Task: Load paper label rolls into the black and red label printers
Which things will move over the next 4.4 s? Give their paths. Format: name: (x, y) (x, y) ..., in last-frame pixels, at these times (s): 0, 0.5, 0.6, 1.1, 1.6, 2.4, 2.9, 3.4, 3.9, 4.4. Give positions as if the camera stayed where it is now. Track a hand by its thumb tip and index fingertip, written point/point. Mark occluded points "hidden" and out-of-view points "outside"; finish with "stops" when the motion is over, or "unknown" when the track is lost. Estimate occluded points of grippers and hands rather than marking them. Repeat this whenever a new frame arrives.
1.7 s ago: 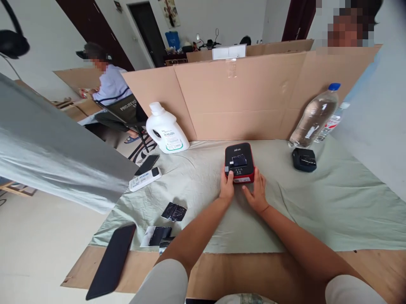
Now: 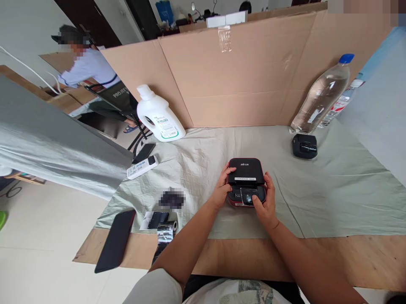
black label roll with loose tail: hidden (246, 179) (246, 179) (246, 180) (222, 192) (181, 224) stops
black label roll with streaked tail: (166, 231) (166, 231) (166, 231) (166, 231) (166, 231) (166, 231) (166, 231) (166, 231) (166, 231) (159, 246)
white label roll with black tail: (150, 220) (150, 220) (150, 220) (150, 220) hidden hidden hidden hidden (179, 237) (191, 247)
short black label strip roll: (171, 199) (171, 199) (171, 199) (171, 199) (171, 199) (171, 199) (178, 200) (156, 199) stops
left hand: (230, 190)/(235, 169) (233, 184)/(237, 165) (235, 177)/(240, 168) (248, 179)/(249, 177) (222, 193)/(226, 184) (175, 198)/(173, 196) (178, 197)/(174, 191) unknown
right hand: (254, 195)/(265, 176) (257, 197)/(262, 177) (262, 198)/(262, 177) (262, 194)/(262, 178) (263, 194)/(262, 177) (262, 194)/(262, 177) (261, 193)/(261, 177) stops

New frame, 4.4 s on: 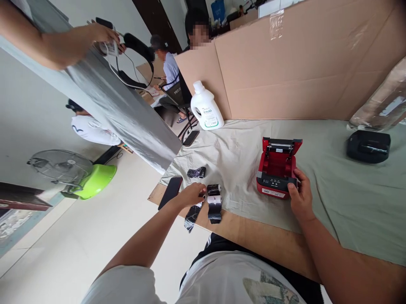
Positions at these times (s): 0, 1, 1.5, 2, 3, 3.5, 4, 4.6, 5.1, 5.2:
red and black label printer: (278, 171) (281, 166) (280, 165) (279, 165) (277, 168) (276, 170) (276, 169) (226, 127) (220, 128) (221, 128)
black label roll with streaked tail: (196, 205) (280, 171) (277, 172) (277, 170) hidden hidden hidden hidden hidden hidden
left hand: (204, 198)/(207, 193) (278, 170)/(285, 164) (276, 171)/(280, 165) (283, 159)/(284, 160) (267, 181)/(268, 166) (254, 166)/(255, 161) (259, 165)/(262, 157) (219, 122)/(220, 123) (209, 125)/(212, 125) (217, 131)/(215, 128)
right hand: (289, 183)/(294, 170) (281, 191)/(279, 179) (284, 192)/(276, 182) (278, 192)/(278, 182) (270, 188)/(288, 170) (289, 188)/(300, 170) (295, 191)/(296, 168) (281, 188)/(286, 170) (272, 187)/(273, 175) (276, 182)/(278, 172)

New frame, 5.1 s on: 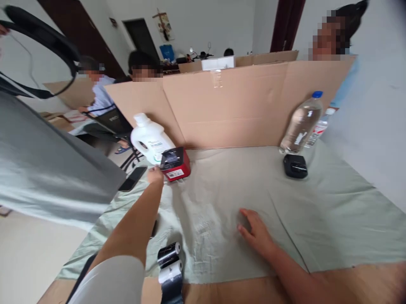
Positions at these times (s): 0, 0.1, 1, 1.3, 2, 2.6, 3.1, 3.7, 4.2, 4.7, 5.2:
small black label printer: (295, 166) (295, 166) (305, 181) (283, 206) (238, 226) (239, 225) (241, 225) (240, 222) stops
black label roll with curled tail: hidden hidden hidden hidden hidden hidden hidden (239, 215) (242, 214) (242, 212) (226, 230)
left hand: (161, 163)/(164, 163) (171, 169)/(168, 166) (242, 214)/(239, 198) (253, 241)/(249, 220) (225, 220)/(227, 210) (227, 222)/(232, 201) (229, 221)/(232, 202) (230, 212)/(231, 199) (237, 207)/(240, 204) (240, 216)/(240, 212) (228, 227)/(227, 216)
right hand: (241, 227)/(239, 212) (243, 219)/(243, 206) (300, 190)/(307, 175) (281, 218)/(288, 197) (238, 242)/(237, 227) (239, 224)/(249, 204) (246, 218)/(250, 205) (250, 217)/(249, 202) (252, 215)/(250, 205) stops

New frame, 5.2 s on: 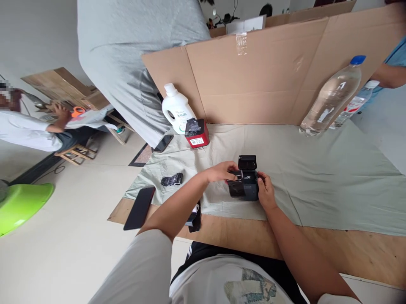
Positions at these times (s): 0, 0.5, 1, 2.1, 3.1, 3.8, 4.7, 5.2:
white label roll with black tail: (194, 216) (194, 216) (194, 216) (214, 205) (251, 173) (251, 177) hidden hidden
black label roll with curled tail: (236, 180) (168, 199) hidden (168, 197) stops
left hand: (238, 179)/(238, 173) (170, 199)/(172, 192) (187, 198)/(194, 191) (212, 209)/(216, 203) (248, 176)/(250, 173) (250, 177)/(250, 178) (239, 181)/(245, 174) (242, 184)/(246, 177)
right hand: (260, 177)/(258, 172) (258, 178)/(257, 174) (257, 178)/(257, 174) (253, 179)/(256, 173) (255, 185)/(253, 184) (256, 185)/(251, 183) (258, 182)/(255, 179) (259, 183)/(253, 180)

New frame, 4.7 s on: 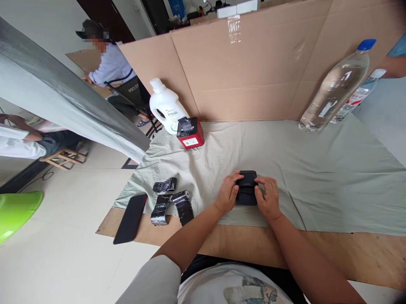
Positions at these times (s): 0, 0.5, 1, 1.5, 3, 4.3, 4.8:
red and black label printer: (190, 133) (190, 133) (190, 133) (190, 133) (233, 145) (249, 180) (250, 180)
small black label printer: (247, 187) (247, 188) (244, 184) (308, 137) (313, 141) stops
left hand: (237, 187)/(243, 178) (241, 189)/(245, 180) (225, 183)/(227, 178) (246, 199)/(252, 187) (224, 147)/(222, 140) (234, 189)/(239, 175) (235, 188)/(234, 161)
right hand: (258, 186)/(254, 182) (259, 186)/(253, 183) (237, 196)/(242, 175) (299, 142)/(314, 130) (243, 162)/(246, 145) (257, 191)/(253, 195) (254, 193)/(269, 171)

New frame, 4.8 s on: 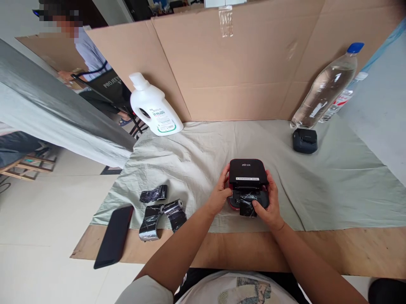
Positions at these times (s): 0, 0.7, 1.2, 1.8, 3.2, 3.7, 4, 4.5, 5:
black label roll with loose tail: (174, 211) (174, 211) (174, 211) (174, 211) (247, 185) (249, 187) (249, 187) hidden hidden
black label roll with streaked tail: hidden (249, 185) (253, 180) (171, 188) (181, 190) stops
left hand: (233, 194)/(230, 165) (246, 180)/(251, 177) (254, 187)/(257, 175) (175, 187)/(176, 177) (248, 184)/(247, 178) (249, 166)/(252, 162) (241, 177)/(245, 159) (239, 203)/(239, 187) (237, 203)/(238, 190)
right hand: (254, 199)/(267, 175) (268, 205)/(261, 180) (266, 203)/(261, 181) (265, 203)/(260, 182) (252, 208)/(251, 202) (249, 210)/(250, 205) (246, 216)/(252, 203) (244, 210)/(261, 186) (246, 210)/(260, 187)

